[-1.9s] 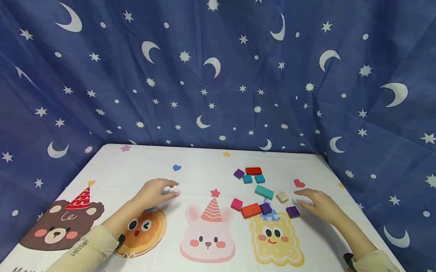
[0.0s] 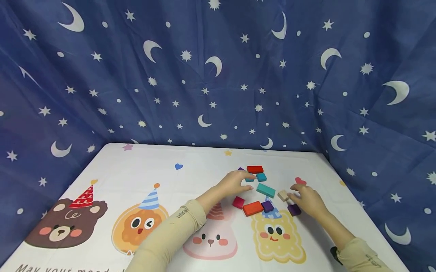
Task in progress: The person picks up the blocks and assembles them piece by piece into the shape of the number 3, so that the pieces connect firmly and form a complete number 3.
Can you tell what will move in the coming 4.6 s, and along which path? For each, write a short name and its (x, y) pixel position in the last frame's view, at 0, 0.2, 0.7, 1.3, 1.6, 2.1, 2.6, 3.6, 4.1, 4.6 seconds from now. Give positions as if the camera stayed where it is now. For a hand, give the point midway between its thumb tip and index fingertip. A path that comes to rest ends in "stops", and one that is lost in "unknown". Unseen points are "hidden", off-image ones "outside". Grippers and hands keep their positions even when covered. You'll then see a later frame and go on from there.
left hand: (254, 183) (260, 184) (263, 186) (263, 188) (262, 190) (262, 190) (262, 190) (259, 189) (256, 189) (253, 189)
right hand: (289, 193) (288, 195) (286, 198) (285, 198) (285, 199) (284, 199) (284, 199) (288, 202) (287, 198) (284, 193)

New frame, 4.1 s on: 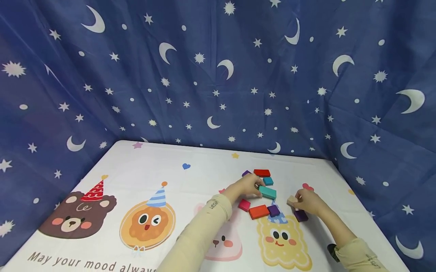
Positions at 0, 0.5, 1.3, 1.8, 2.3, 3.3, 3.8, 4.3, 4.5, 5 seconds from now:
long teal block: (267, 192) (265, 193) (245, 189) (232, 187) (219, 187) (208, 186) stops
small beige block: (292, 201) (290, 195) (275, 189) (263, 187) (253, 186) (235, 186) (228, 187) (224, 188) stops
left hand: (263, 192) (260, 192) (240, 188) (227, 187) (215, 188) (203, 187) stops
right hand: (294, 203) (291, 198) (274, 191) (264, 189) (254, 187) (235, 188) (227, 188) (223, 190) stops

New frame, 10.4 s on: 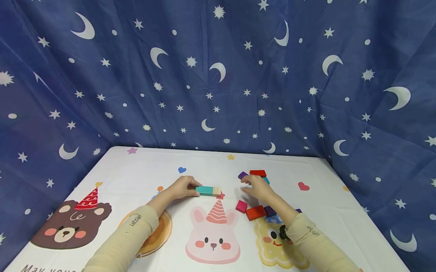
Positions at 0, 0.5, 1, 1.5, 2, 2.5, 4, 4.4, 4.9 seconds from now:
small teal square block: (266, 181) (266, 181) (266, 181) (266, 181) (263, 180) (263, 180) (255, 176) (248, 176) (234, 178)
right hand: (240, 186) (250, 182) (258, 179) (263, 180) (263, 181) (263, 182) (255, 178) (247, 177) (234, 179)

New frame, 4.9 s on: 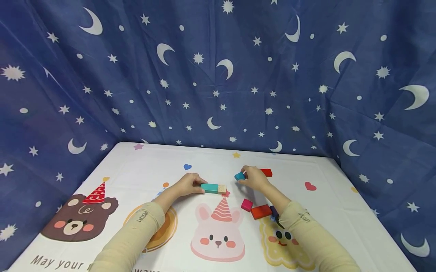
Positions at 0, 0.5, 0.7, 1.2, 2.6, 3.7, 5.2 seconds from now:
small teal square block: (240, 177) (233, 181) (231, 180) stops
right hand: (239, 178) (232, 181) (230, 182) (229, 183) (229, 183) (256, 178) (257, 179)

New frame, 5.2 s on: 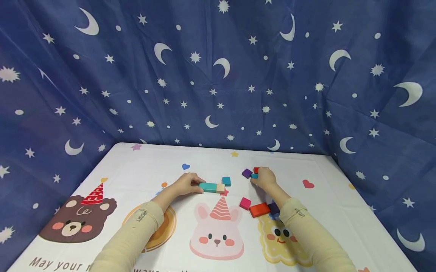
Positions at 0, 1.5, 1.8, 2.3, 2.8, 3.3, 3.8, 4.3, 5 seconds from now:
small teal square block: (255, 177) (255, 177) (255, 177) (253, 178) (250, 180) (248, 181) (244, 183) (239, 188) (231, 195)
right hand: (255, 178) (255, 181) (256, 182) (254, 183) (251, 183) (249, 184) (245, 186) (238, 192) (230, 198)

